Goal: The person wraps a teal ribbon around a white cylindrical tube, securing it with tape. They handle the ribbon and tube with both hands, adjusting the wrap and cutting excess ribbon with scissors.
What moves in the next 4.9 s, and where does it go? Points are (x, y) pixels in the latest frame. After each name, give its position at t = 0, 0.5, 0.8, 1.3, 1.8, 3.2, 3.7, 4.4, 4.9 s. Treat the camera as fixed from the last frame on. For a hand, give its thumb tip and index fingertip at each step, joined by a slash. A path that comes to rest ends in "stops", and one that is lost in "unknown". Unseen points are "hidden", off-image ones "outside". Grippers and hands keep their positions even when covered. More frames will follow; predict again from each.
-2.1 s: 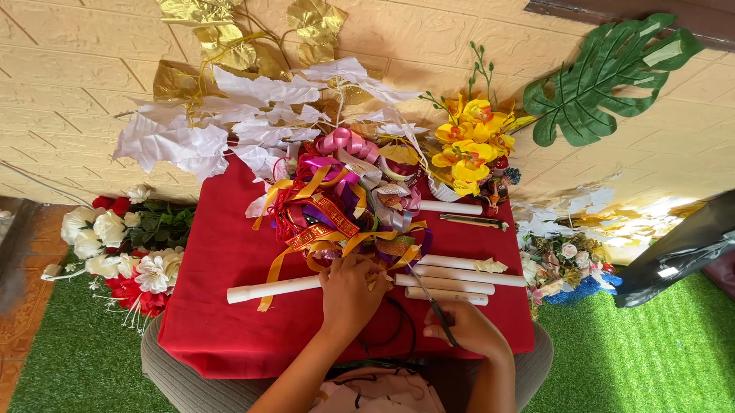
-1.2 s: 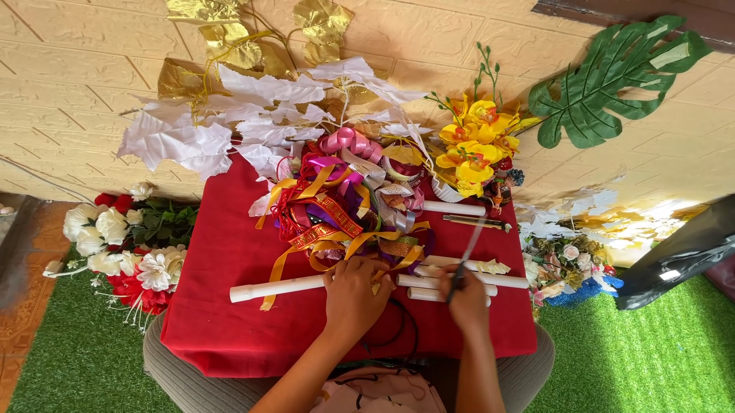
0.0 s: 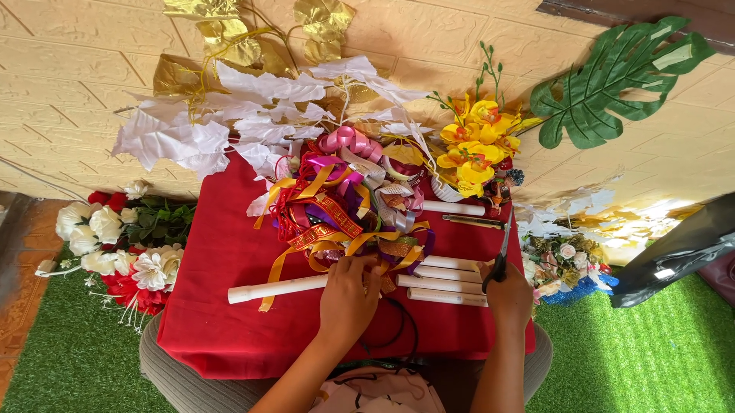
scissors with black and red handles: (502, 257) (467, 303) (459, 324) (452, 332) (454, 325) (452, 311) (449, 314) (447, 306) (449, 307)
roll of yellowish tape: hidden (358, 295) (339, 304) (229, 273) (244, 238) (254, 238) stops
shiny teal ribbon: (388, 328) (388, 328) (388, 328) (388, 328) (388, 328) (393, 320) (369, 316) (281, 348) (201, 377)
left hand: (377, 270)/(372, 261) (348, 274)/(352, 262) (327, 284)/(333, 274) (228, 281)/(208, 245) (249, 263)/(247, 236) (360, 328)/(361, 324) (331, 323)/(324, 312) unknown
right hand: (480, 264)/(488, 275) (454, 326)/(465, 320) (461, 359)/(466, 324) (460, 369)/(459, 329) (468, 361)/(461, 313) (464, 338)/(468, 298) (467, 341)/(470, 304) (461, 331)/(469, 299) (462, 332)/(469, 299)

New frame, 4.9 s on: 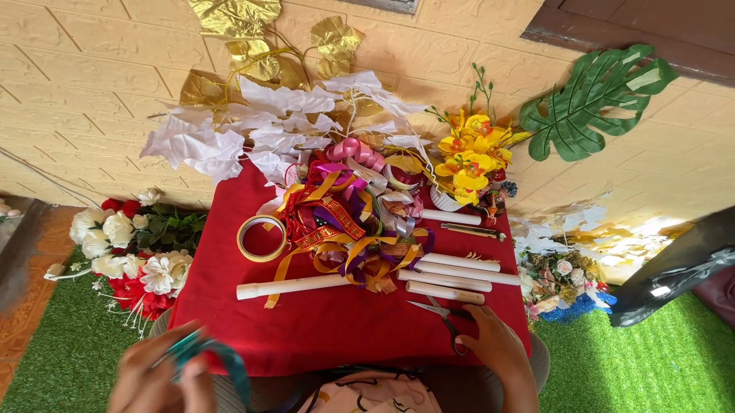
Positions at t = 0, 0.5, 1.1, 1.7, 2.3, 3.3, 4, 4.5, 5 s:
shiny teal ribbon: (212, 356) (393, 328) (385, 322) (368, 328) (371, 311) (353, 312) (360, 319) (363, 331) (355, 297)
short white tube: (446, 293) (446, 293) (446, 293) (447, 293) (446, 292) (443, 292) (476, 296) (385, 321) (367, 330)
left hand: (192, 363)/(198, 339) (393, 356)/(403, 333) (386, 344)/(399, 326) (375, 338)/(382, 331) (374, 335)/(377, 319) (349, 321)/(353, 297) (365, 328)/(371, 330) (385, 335)/(382, 299) (376, 330)/(376, 328)
right hand: (458, 337)/(465, 306) (428, 342)/(429, 314) (479, 306)/(477, 291) (491, 290)/(492, 290) (485, 289)/(487, 293) (477, 300)/(489, 288) (511, 315)/(525, 311) (427, 323)/(432, 312) (392, 332)/(383, 326)

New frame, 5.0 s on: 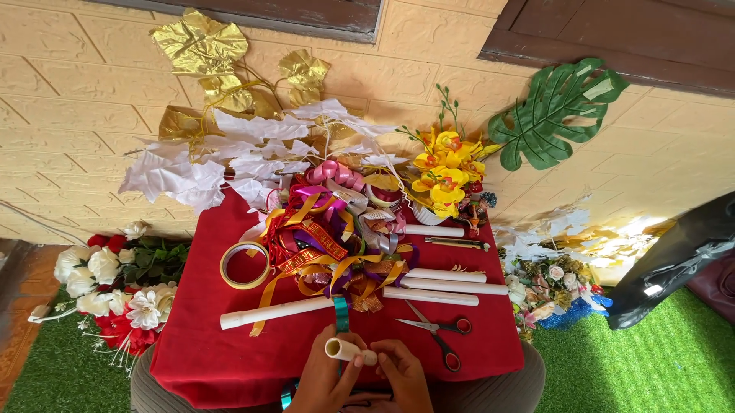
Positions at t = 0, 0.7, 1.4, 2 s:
shiny teal ribbon: (341, 319) (407, 340) (497, 315) (510, 317)
short white tube: (349, 352) (386, 367) (380, 366) (392, 377)
left hand: (361, 352)/(363, 350) (399, 379)/(400, 370) (389, 384)/(386, 372) (401, 395)/(391, 388)
right hand: (382, 352)/(373, 346) (395, 348)/(391, 347) (507, 317)/(508, 317) (531, 322)/(529, 322)

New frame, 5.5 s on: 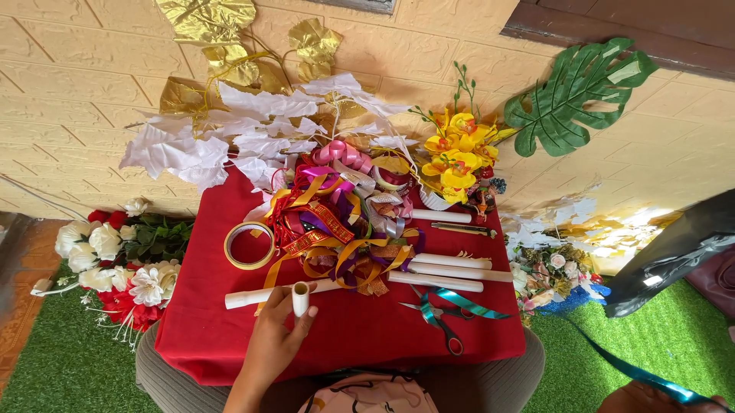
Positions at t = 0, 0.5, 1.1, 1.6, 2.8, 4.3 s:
shiny teal ribbon: hidden hidden (439, 355) (407, 338) (439, 332) (408, 359)
short white tube: (301, 301) (321, 304) (370, 317) (385, 336) (384, 343) (386, 350)
left hand: (314, 309)/(316, 283) (335, 316)/(320, 277) (371, 338)/(351, 293) (385, 352)/(382, 320) (386, 354)/(380, 321) (393, 351)/(390, 354)

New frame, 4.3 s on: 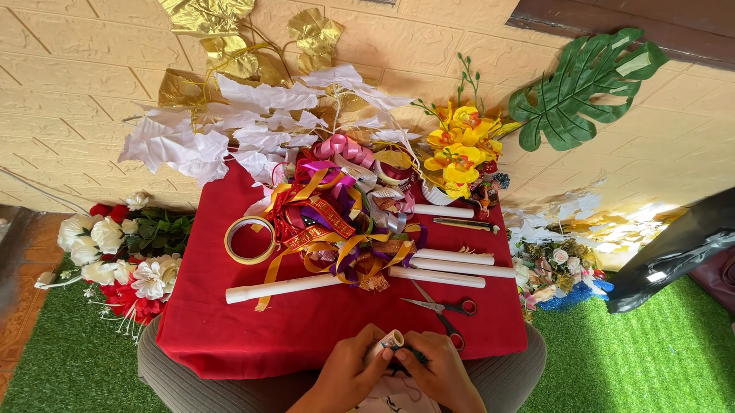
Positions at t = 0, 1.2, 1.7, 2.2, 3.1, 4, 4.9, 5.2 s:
shiny teal ribbon: (408, 356) (423, 348) (396, 322) (380, 317) (369, 320) (366, 322) (358, 329) (379, 335)
left hand: (392, 348)/(390, 351) (389, 344)/(384, 360) (391, 343)/(382, 355) (391, 342)/(380, 338) (393, 347)/(375, 342) (390, 344)/(380, 348) (392, 346)/(385, 311) (390, 344)/(390, 323)
right hand: (396, 348)/(404, 358) (397, 345)/(413, 345) (396, 345)/(388, 332) (396, 340)/(390, 333) (401, 338)/(398, 336) (396, 334)/(391, 331) (396, 336)/(389, 334) (394, 341)/(389, 339)

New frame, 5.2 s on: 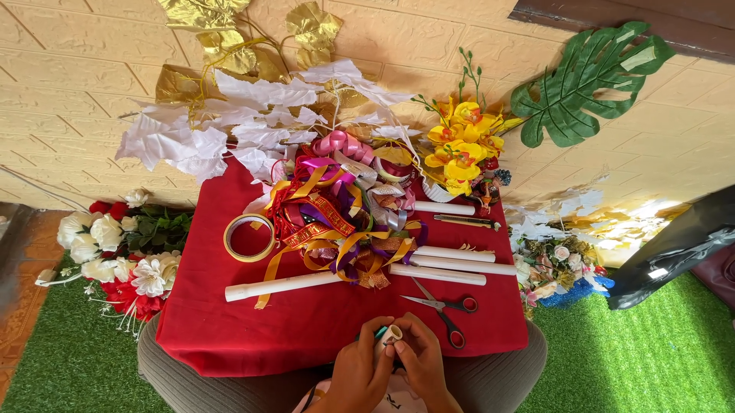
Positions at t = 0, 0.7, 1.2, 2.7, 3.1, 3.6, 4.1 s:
shiny teal ribbon: (379, 333) (373, 332) (373, 333) (345, 332) (351, 332) (349, 326) (379, 329)
left hand: (391, 342)/(390, 321) (381, 339)/(378, 326) (381, 341)/(378, 328) (380, 342)/(372, 328) (387, 342)/(384, 329) (384, 334)/(384, 323) (392, 333)/(395, 314)

